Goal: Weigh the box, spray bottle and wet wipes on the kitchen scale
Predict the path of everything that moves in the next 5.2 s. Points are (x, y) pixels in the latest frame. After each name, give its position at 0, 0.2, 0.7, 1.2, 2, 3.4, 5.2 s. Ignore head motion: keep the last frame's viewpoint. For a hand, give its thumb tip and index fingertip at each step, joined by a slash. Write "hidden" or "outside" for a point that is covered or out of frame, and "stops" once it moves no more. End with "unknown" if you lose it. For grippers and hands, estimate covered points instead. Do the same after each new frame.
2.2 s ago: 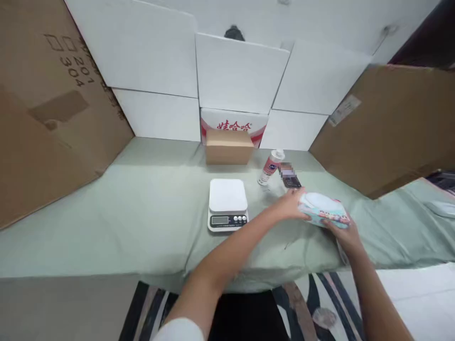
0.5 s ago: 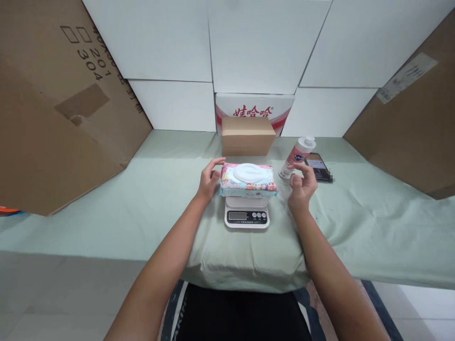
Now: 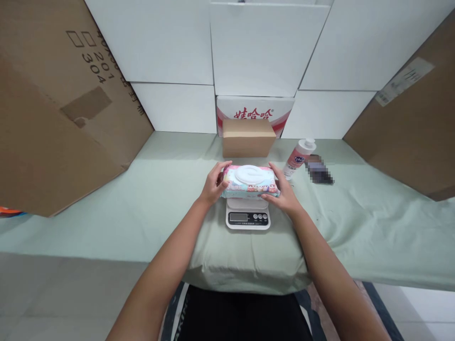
colorful pack of wet wipes: (250, 180) (250, 181) (298, 195) (350, 212) (343, 211) stops
white bottle with pink label: (299, 157) (299, 157) (299, 157) (299, 157) (292, 157) (255, 169) (306, 158)
left hand: (226, 183)/(232, 164) (229, 188)/(236, 166) (287, 213)/(280, 174) (346, 209)/(329, 182) (317, 320)/(298, 294) (318, 317)/(302, 296) (217, 144)/(216, 140)
right hand: (260, 196)/(267, 163) (258, 196)/(267, 163) (300, 215)/(316, 179) (353, 225)/(362, 199) (279, 168)/(287, 164) (251, 184)/(253, 170) (273, 141)/(278, 137)

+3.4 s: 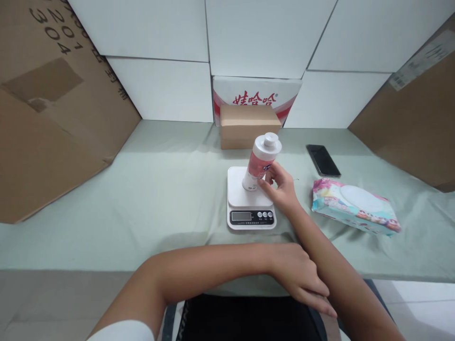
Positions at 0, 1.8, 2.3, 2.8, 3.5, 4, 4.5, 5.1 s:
white bottle with pink label: (260, 162) (317, 149) stops
small brown cardboard box: (248, 127) (248, 127) (259, 117) (265, 166) (260, 166) (262, 167) (264, 172) (261, 134)
left hand: (331, 323)/(311, 298) (215, 133)/(213, 130) (211, 135)/(216, 123) (217, 209)/(217, 182) (221, 208)/(212, 186) (223, 211)/(214, 186) (221, 212)/(216, 186) (219, 165)/(216, 150)
right hand: (256, 179)/(258, 164) (278, 130)/(282, 126) (280, 144)/(292, 124) (292, 195)/(303, 170) (288, 196)/(295, 175) (287, 194)/(296, 176) (290, 195)/(296, 180) (291, 166)/(289, 149)

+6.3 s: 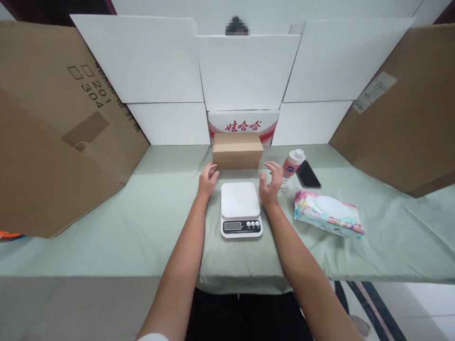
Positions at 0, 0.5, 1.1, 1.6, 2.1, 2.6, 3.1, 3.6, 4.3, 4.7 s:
colorful pack of wet wipes: (328, 213) (328, 213) (328, 213) (328, 213) (328, 213) (328, 213) (328, 213) (330, 215) (265, 195) (243, 191)
white bottle with pink label: (291, 167) (287, 163) (244, 181) (243, 182) (244, 181) (286, 162) stops
left hand: (218, 172)/(218, 167) (215, 170)/(216, 166) (214, 170)/(215, 166) (211, 169)/(213, 165) (212, 168)/(213, 166) (212, 169)/(214, 167) (213, 168)/(215, 166) (298, 223)/(296, 200) (254, 209)/(240, 183) (228, 201)/(217, 183)
right hand: (263, 171)/(265, 164) (270, 170)/(276, 169) (234, 199)/(236, 188) (274, 168)/(270, 170) (235, 198)/(242, 190) (270, 167)/(282, 163) (270, 165)/(298, 155) (346, 229)/(357, 210) (271, 206)/(284, 180) (257, 201)/(267, 176)

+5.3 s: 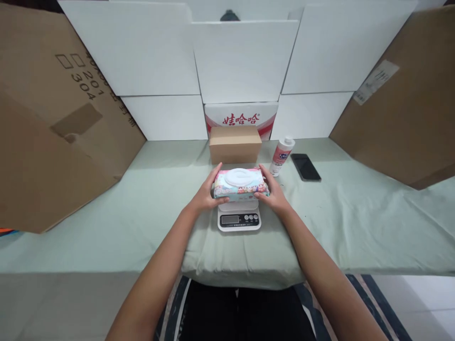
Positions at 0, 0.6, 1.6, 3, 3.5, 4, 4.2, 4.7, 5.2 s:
colorful pack of wet wipes: (240, 183) (241, 183) (347, 202) (341, 202) stops
white bottle with pink label: (282, 155) (282, 155) (282, 155) (242, 172) (243, 172) (241, 171) (241, 171) (290, 152) (291, 154)
left hand: (230, 201)/(221, 164) (233, 201)/(219, 163) (339, 221)/(330, 182) outside/(283, 321) outside/(286, 324) outside/(286, 324) (294, 338)/(285, 323) (306, 330)/(295, 321) (318, 262)/(307, 259)
right hand: (254, 194)/(258, 164) (250, 196)/(257, 165) (352, 209)/(355, 184) (231, 191)/(238, 183) (268, 164)/(270, 176) (236, 190)/(239, 181) (234, 189)/(239, 181) (279, 165)/(287, 160) (283, 166)/(301, 153)

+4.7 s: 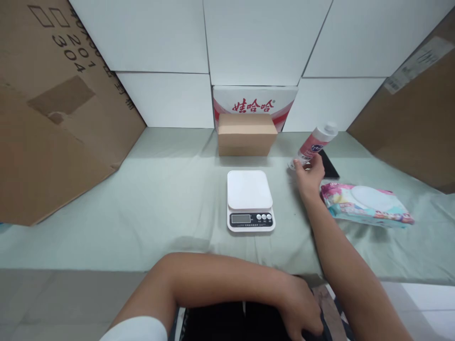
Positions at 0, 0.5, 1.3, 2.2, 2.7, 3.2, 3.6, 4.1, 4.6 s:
colorful pack of wet wipes: (367, 205) (367, 205) (367, 205) (367, 205) (367, 205) (367, 205) (367, 205) (369, 204) (354, 199)
small brown cardboard box: (246, 134) (246, 134) (259, 149) (258, 170) (253, 136) (243, 136) stops
left hand: (319, 338)/(309, 329) (358, 281)/(340, 274) (215, 175)/(213, 150) (218, 210)/(206, 177) (215, 157)/(211, 140) (214, 146)/(210, 139) (206, 147)/(201, 140) (355, 218)/(330, 178) (335, 222)/(328, 170)
right hand: (295, 160)/(304, 155) (300, 161)/(322, 148) (282, 182)/(301, 159) (290, 197)/(306, 176) (282, 162)/(297, 135) (269, 152)/(275, 134) (331, 164)/(357, 150) (376, 224)/(392, 194) (346, 213)/(367, 180)

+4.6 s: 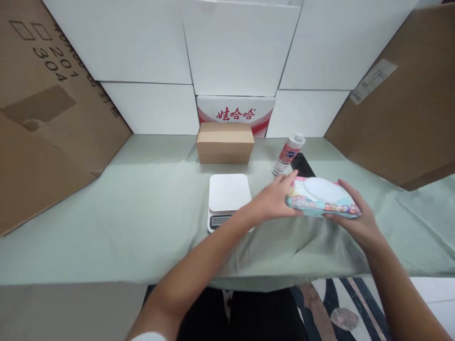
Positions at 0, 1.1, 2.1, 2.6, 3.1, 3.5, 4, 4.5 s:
colorful pack of wet wipes: (322, 197) (233, 182) (338, 213) (324, 208) stops
white bottle with pink label: (289, 153) (289, 153) (289, 153) (289, 153) (271, 148) (237, 167) stops
left hand: (305, 219)/(299, 172) (206, 199)/(203, 162) (322, 233)/(311, 186) (305, 286)/(306, 275) outside/(278, 340) outside/(272, 328) outside/(271, 325) outside/(270, 324)
right hand: (317, 211)/(333, 179) (268, 186)/(267, 162) (353, 217)/(359, 193) (314, 168)/(333, 153) (258, 162)/(267, 155) (226, 188)/(230, 175) (259, 162)/(264, 171) (256, 167)/(266, 177)

